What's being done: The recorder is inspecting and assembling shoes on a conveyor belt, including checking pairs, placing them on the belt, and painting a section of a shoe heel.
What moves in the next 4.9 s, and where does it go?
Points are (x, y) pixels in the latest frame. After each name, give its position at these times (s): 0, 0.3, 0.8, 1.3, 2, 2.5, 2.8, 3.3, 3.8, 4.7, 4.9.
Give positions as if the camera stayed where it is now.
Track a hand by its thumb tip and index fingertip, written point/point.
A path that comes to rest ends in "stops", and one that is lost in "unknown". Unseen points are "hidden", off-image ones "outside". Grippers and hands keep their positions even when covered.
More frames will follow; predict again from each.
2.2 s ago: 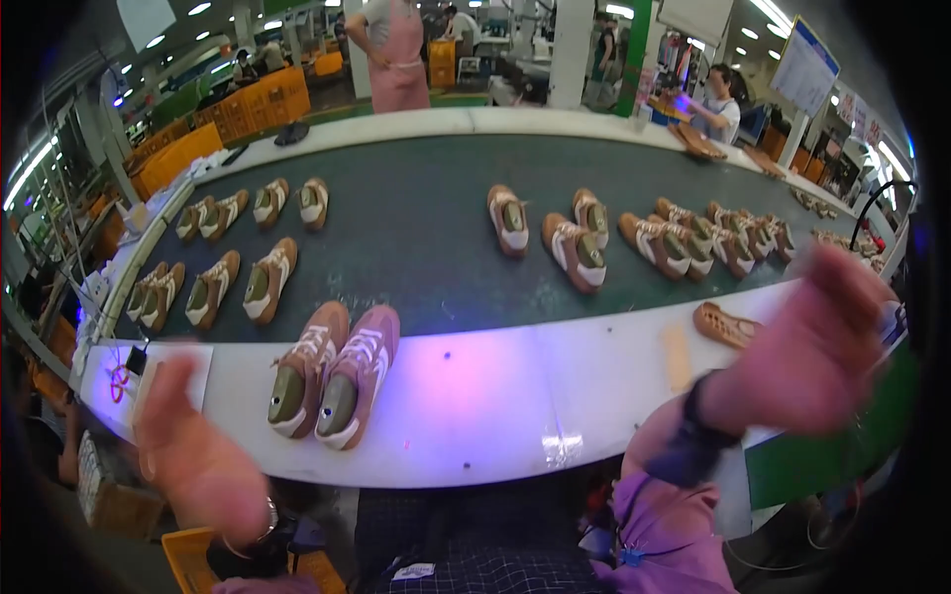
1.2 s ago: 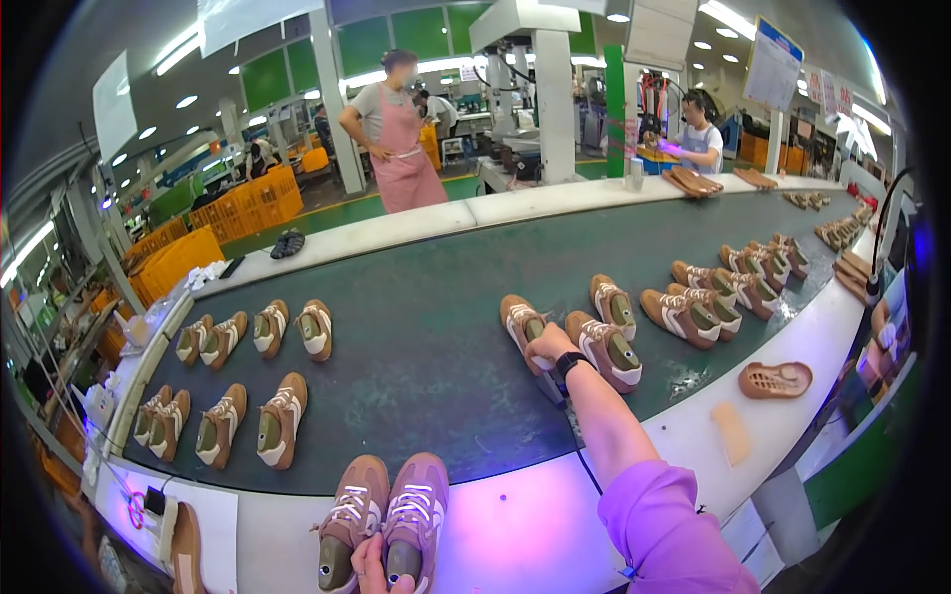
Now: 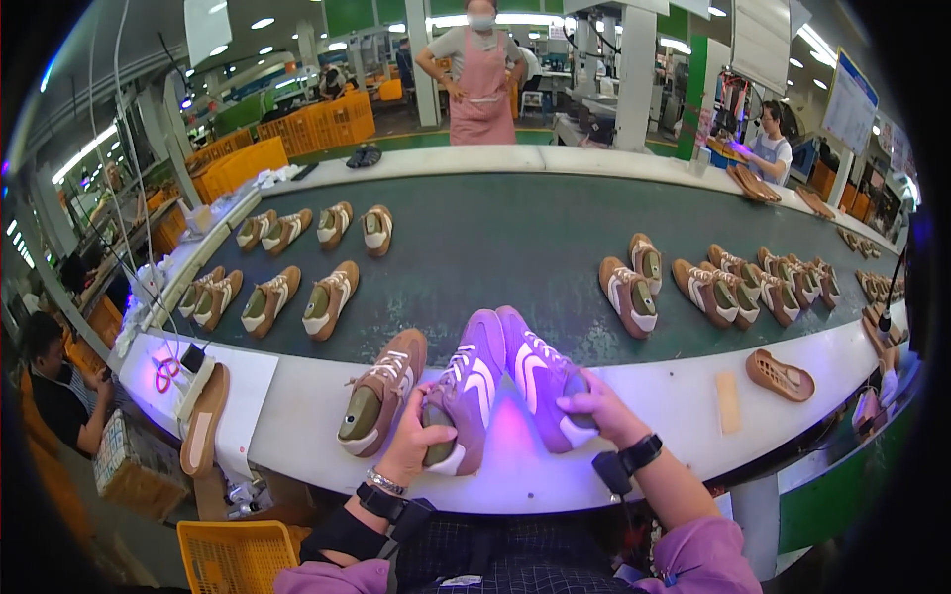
tan sneaker with white stripes: (465, 392) (482, 346) (510, 339) (517, 344) (530, 340) (536, 368) (544, 370) (538, 335) stops
tan sneaker with white stripes: (544, 380) (548, 349) (557, 357) (581, 351) (575, 354) (587, 369) (602, 358) (642, 339) (646, 339) (650, 344) (640, 346)
left hand: (452, 433)/(442, 384) (464, 398)/(463, 338) (486, 372)/(484, 332) (492, 394)/(486, 338) (508, 382)/(504, 337) (515, 395)/(531, 364) (512, 353)/(540, 351) (510, 337)/(519, 328) (511, 340)/(517, 330) (520, 341)/(519, 330) (511, 335)/(522, 324)
right hand: (560, 402)/(556, 374) (571, 408)/(572, 357) (575, 389)/(568, 330) (588, 390)/(600, 323) (597, 355)/(585, 337) (622, 363)/(588, 335) (624, 337)/(599, 333) (665, 331)/(650, 318) (665, 334)/(651, 322) (664, 338)/(652, 324) (661, 338)/(644, 326)

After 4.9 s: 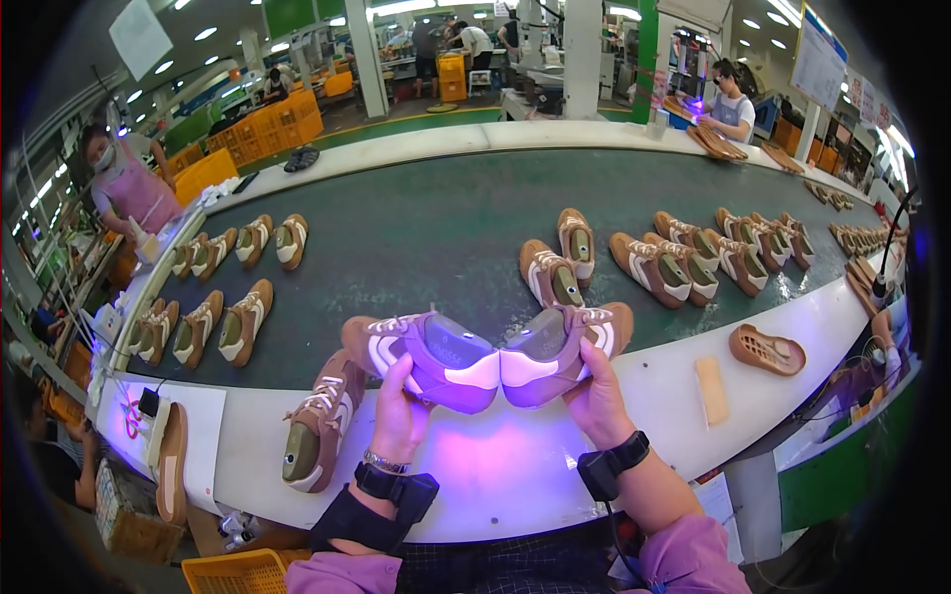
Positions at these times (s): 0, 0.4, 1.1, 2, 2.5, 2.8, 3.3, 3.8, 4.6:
tan sneaker with white stripes: (423, 358) (397, 317) (381, 315) (378, 314) (404, 306) stops
tan sneaker with white stripes: (563, 350) (537, 372) (456, 297) (435, 203) stops
tan sneaker with white stripes: (550, 276) (550, 276) (550, 276) (550, 276) (550, 276) (547, 283) (483, 354) (487, 354) (497, 373)
tan sneaker with white stripes: (576, 244) (576, 244) (576, 244) (576, 244) (576, 244) (576, 244) (576, 244) (576, 245) (573, 358)
left hand: (402, 353)/(418, 338) (414, 335)/(365, 314) (451, 350)/(410, 319) (442, 350)/(398, 322) (439, 348)/(406, 318) (455, 350)/(440, 323) (457, 344)/(478, 341) (462, 347)/(477, 336) (463, 364)/(491, 360)
right hand: (586, 341)/(569, 325) (571, 346)/(518, 353) (464, 344)/(492, 315) (401, 324)/(418, 317) (429, 324)/(431, 325) (559, 286)/(581, 273) (536, 378)/(521, 378) (566, 258)/(580, 257) (612, 408)/(576, 350)

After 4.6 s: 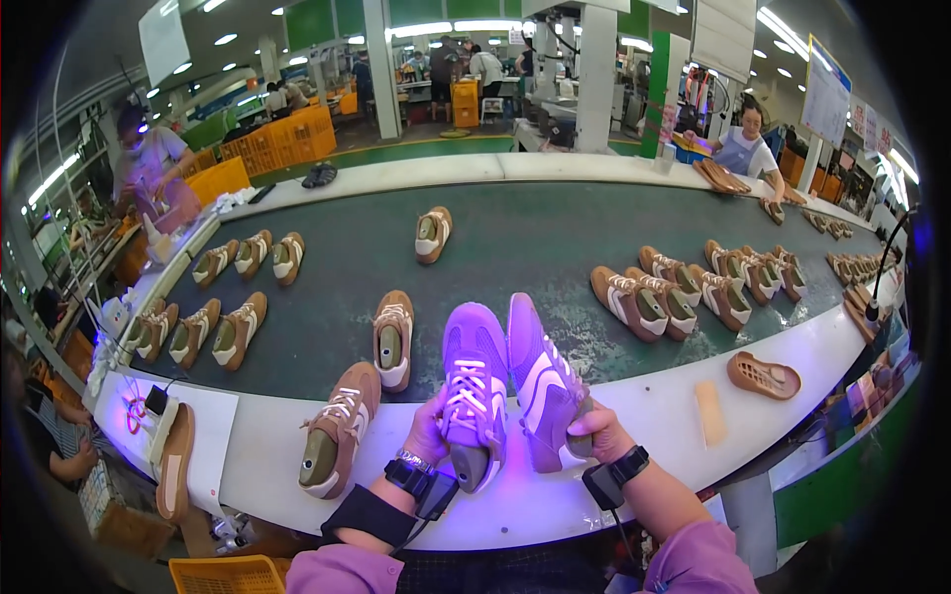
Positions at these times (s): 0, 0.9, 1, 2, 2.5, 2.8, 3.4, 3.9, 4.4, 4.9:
tan sneaker with white stripes: (474, 394) (493, 399) (486, 398) (468, 370) (477, 372) (479, 372) (482, 371) (477, 373) (487, 372) (443, 323)
tan sneaker with white stripes: (545, 383) (561, 374) (558, 376) (619, 361) (617, 363) (619, 364) (624, 364) (629, 364) (626, 365) (600, 369)
left hand: (443, 383)/(470, 382) (472, 415)/(492, 380) (463, 416)/(501, 394) (468, 370)/(476, 359) (476, 374)/(482, 362) (478, 374)/(485, 362) (483, 373)/(489, 361) (489, 375)/(489, 363) (488, 371)/(492, 360) (450, 358)/(416, 341)
right hand: (577, 430)/(549, 376) (578, 414)/(589, 348) (586, 425)/(574, 354) (611, 367)/(596, 352) (607, 369)/(590, 356) (606, 370)/(590, 357) unknown

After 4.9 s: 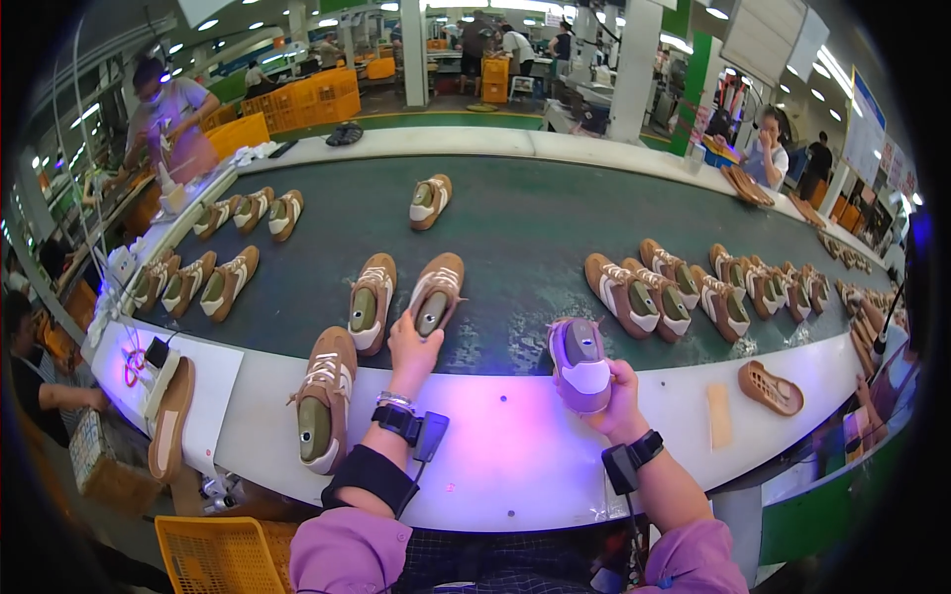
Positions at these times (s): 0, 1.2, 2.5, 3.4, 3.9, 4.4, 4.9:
tan sneaker with white stripes: (325, 399) (325, 399) (325, 399) (325, 399) (325, 399) (349, 409) (340, 412)
tan sneaker with white stripes: (434, 296) (450, 301) stops
tan sneaker with white stripes: (580, 364) (487, 223) (489, 207) stops
tan sneaker with white stripes: (620, 294) (620, 294) (575, 342) (507, 404) (513, 406) (513, 406) (389, 419)
tan sneaker with white stripes: (660, 300) (660, 300) (660, 300) (639, 311) (580, 383) (570, 390) (457, 410)
left hand: (436, 332)/(404, 310) (468, 348)/(449, 328) (501, 356)/(492, 334) (521, 397)/(529, 382) (516, 397)/(509, 351) (353, 425)/(337, 384) (325, 444)/(328, 398)
right hand: (609, 357)/(568, 357) (482, 242)/(491, 218) (597, 346)/(582, 352) (650, 320)/(646, 325) (584, 431)/(599, 374) (556, 430)/(583, 379) (439, 478)/(459, 416)

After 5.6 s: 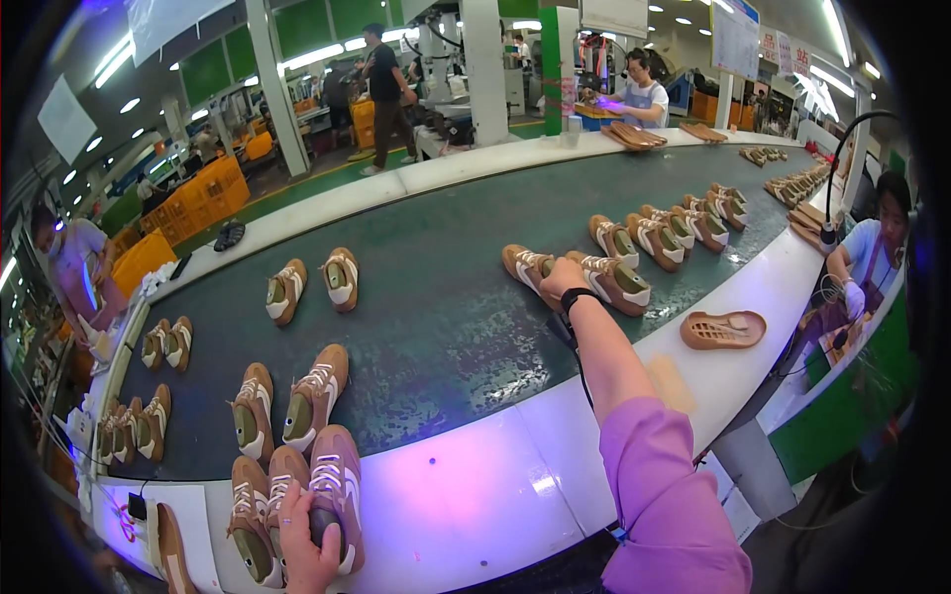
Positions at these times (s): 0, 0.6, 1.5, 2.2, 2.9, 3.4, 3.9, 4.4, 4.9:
tan sneaker with white stripes: (336, 497) (343, 485) (428, 483) (418, 468) (428, 471) (439, 472) (441, 465) (439, 466) (448, 480)
tan sneaker with white stripes: (536, 275) (543, 296) (485, 440) stops
left hand: (332, 528)/(310, 494) (365, 524)/(316, 486) (435, 455)/(407, 455) (378, 401)/(393, 414) (379, 408)/(393, 419) (388, 398)/(406, 410) (387, 402)/(407, 414) (394, 410)/(411, 421) (391, 399)/(415, 415)
right hand: (547, 281)/(556, 268) (550, 292)/(551, 295) (486, 425)/(499, 422) (762, 487)/(559, 588) (814, 423)/(747, 444) (821, 439)/(815, 462) (831, 443)/(862, 463) unknown

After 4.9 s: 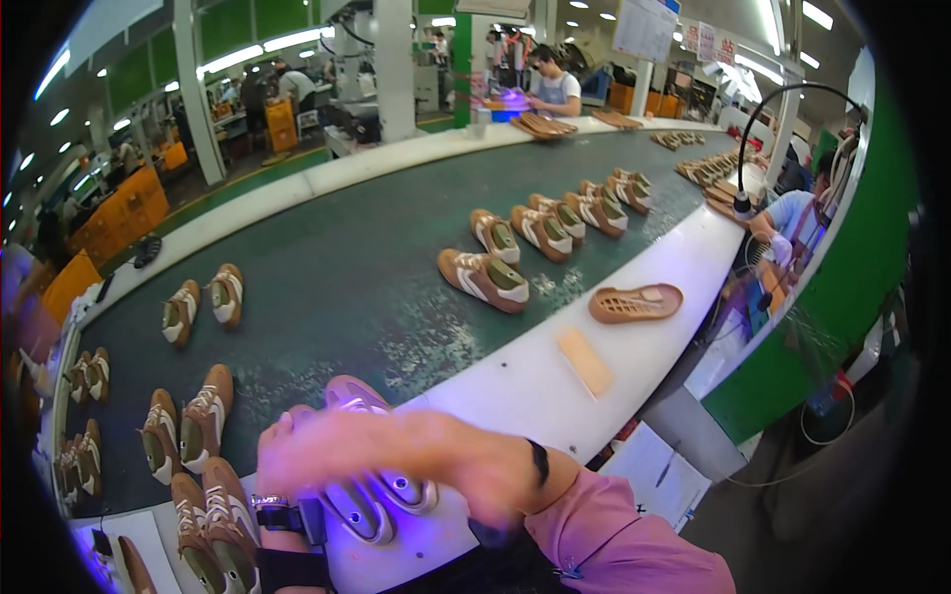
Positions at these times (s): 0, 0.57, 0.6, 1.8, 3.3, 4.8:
tan sneaker with white stripes: (342, 487) (355, 462) (353, 462) (342, 436) (298, 415) (351, 448)
tan sneaker with white stripes: (383, 443) (387, 437) (383, 438) (374, 412) (408, 370) (399, 426)
left hand: (281, 410)/(308, 424) (305, 417)/(315, 436) (306, 417)/(316, 436) (302, 409)/(335, 401) (276, 419)/(287, 403) (315, 450)/(339, 427)
right hand: (476, 534)/(282, 475) (360, 385)/(365, 392) (357, 387)/(358, 397) (406, 386)/(374, 393) (432, 351)/(413, 350) (418, 370)/(386, 396)

